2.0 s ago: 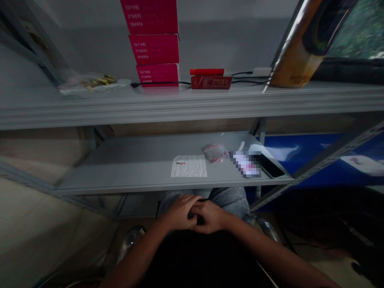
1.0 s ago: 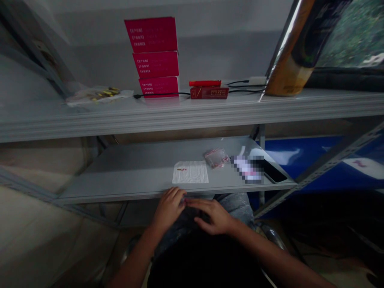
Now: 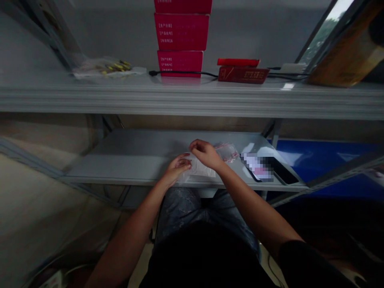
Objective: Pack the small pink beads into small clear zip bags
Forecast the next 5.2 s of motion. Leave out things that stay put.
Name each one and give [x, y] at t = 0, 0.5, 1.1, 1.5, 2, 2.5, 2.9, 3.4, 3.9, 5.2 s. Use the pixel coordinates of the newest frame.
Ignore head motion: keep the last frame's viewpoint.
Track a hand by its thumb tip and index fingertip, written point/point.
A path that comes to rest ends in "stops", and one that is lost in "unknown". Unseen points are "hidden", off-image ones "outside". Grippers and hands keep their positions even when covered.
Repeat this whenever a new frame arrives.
small clear zip bag with red seal line: [182, 169] [181, 169] [181, 170] [181, 170] [181, 170] [181, 169] [182, 169] [181, 169] [184, 166] [203, 191]
left hand: [190, 166]/[188, 157] [185, 162]/[185, 155] [191, 167]/[187, 153] [189, 165]/[186, 152] [190, 166]/[187, 152] [191, 168]/[188, 153] [191, 168]/[184, 150] [191, 168]/[186, 150] [191, 166]/[188, 153] [197, 183]/[197, 186]
right hand: [192, 150]/[188, 152] [193, 161]/[190, 160] [190, 151]/[186, 152] [192, 161]/[191, 161] [190, 160]/[190, 160] [191, 155]/[189, 156] [186, 151]/[184, 154] [189, 156]/[188, 157] [190, 155]/[189, 156] [204, 189]/[201, 188]

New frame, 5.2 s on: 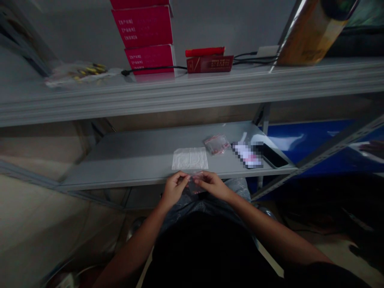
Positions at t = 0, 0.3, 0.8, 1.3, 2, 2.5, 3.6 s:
small clear zip bag with red seal line: [193, 184] [197, 190] [197, 188] [194, 182] [196, 174] [218, 143] [218, 142]
left hand: [189, 177]/[190, 180] [193, 183]/[194, 186] [191, 182]/[192, 187] [186, 176]/[186, 180] [186, 177]/[185, 167] [188, 180]/[195, 173] [204, 197]/[205, 194]
right hand: [195, 181]/[193, 182] [196, 182]/[195, 183] [198, 183]/[198, 184] [200, 178]/[200, 179] [203, 168]/[203, 170] [221, 143]/[222, 138] [203, 197]/[186, 184]

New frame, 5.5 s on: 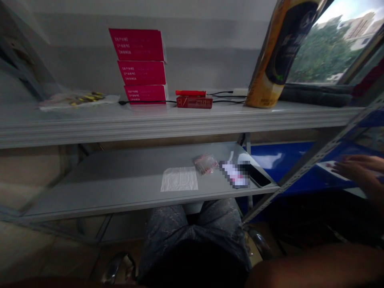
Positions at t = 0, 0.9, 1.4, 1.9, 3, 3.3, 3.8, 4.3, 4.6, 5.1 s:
small clear zip bag with red seal line: [206, 163] [206, 163] [206, 163] [206, 163] [206, 163] [203, 164] [205, 163] [191, 209] [190, 216] [189, 220]
right hand: outside/[249, 263] [178, 249]/[172, 220] [190, 235]/[192, 227] [209, 219]/[201, 224] [213, 208]/[211, 210] [209, 160]/[206, 158] [206, 158]/[206, 158] [197, 211]/[195, 201] [191, 218]/[190, 214] [190, 221]/[192, 217]

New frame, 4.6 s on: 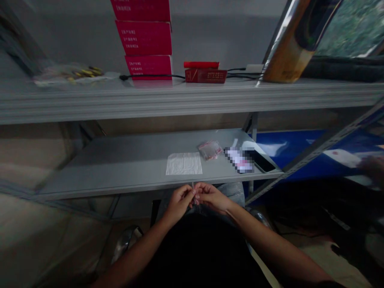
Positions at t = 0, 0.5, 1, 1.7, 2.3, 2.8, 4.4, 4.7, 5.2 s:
small clear zip bag with red seal line: [195, 196] [194, 199] [195, 201] [197, 201] [197, 202] [198, 202] [194, 201] [195, 198] [175, 169]
left hand: [197, 190]/[195, 198] [195, 195]/[195, 201] [196, 198]/[196, 205] stops
right hand: [196, 197]/[195, 194] [195, 200]/[197, 197] [195, 199]/[198, 198] [196, 198]/[195, 202] [197, 200]/[199, 202] [199, 201]/[201, 202] [200, 195]/[198, 197] [201, 192]/[202, 198] [202, 166]/[200, 164]

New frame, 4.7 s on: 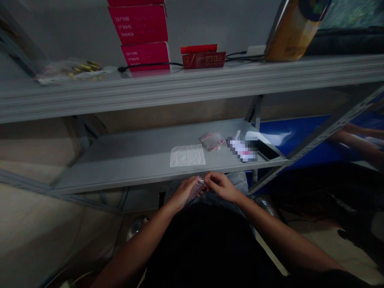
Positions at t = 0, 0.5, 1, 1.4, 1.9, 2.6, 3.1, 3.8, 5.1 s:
small clear zip bag with red seal line: [199, 187] [179, 160] [180, 150] [182, 149] [172, 148] [160, 145] [169, 143] [183, 152] [182, 150]
left hand: [199, 177]/[203, 183] [182, 160]/[183, 159] [183, 159]/[182, 154] [182, 156]/[182, 150] [165, 139]/[163, 141] [165, 149]/[158, 139] [172, 149]/[171, 144] [180, 153]/[181, 150] [178, 154]/[182, 149]
right hand: [205, 180]/[206, 186] [205, 156]/[203, 155] [183, 162]/[185, 146] stops

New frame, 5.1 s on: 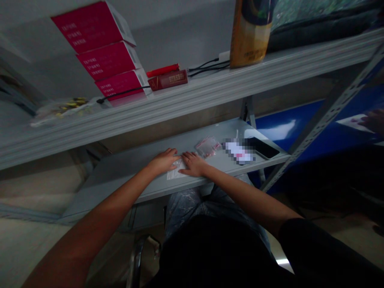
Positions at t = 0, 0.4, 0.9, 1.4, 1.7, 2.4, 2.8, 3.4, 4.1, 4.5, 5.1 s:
small clear zip bag with red seal line: [176, 162] [174, 163] [154, 163] [155, 166] [153, 165] [149, 165] stops
small clear zip bag with red seal line: hidden hidden hidden hidden hidden hidden hidden [204, 149] [209, 147] [213, 149] [193, 198]
left hand: [175, 166]/[179, 160] [175, 167]/[176, 160] [160, 165]/[155, 162] [162, 169]/[161, 162] [164, 170]/[161, 162] [178, 182]/[180, 175] [178, 181]/[180, 177] [178, 181]/[179, 178] [177, 180]/[178, 179] [180, 184]/[184, 184] [195, 195]/[196, 202]
right hand: [179, 172]/[180, 157] [179, 172]/[181, 156] [180, 172]/[181, 157] [181, 162]/[182, 152] [190, 150]/[186, 152] [191, 167]/[190, 167] [190, 159]/[189, 160] [207, 147]/[203, 145] [211, 138]/[210, 139] [214, 150]/[216, 151] [191, 198]/[193, 200]

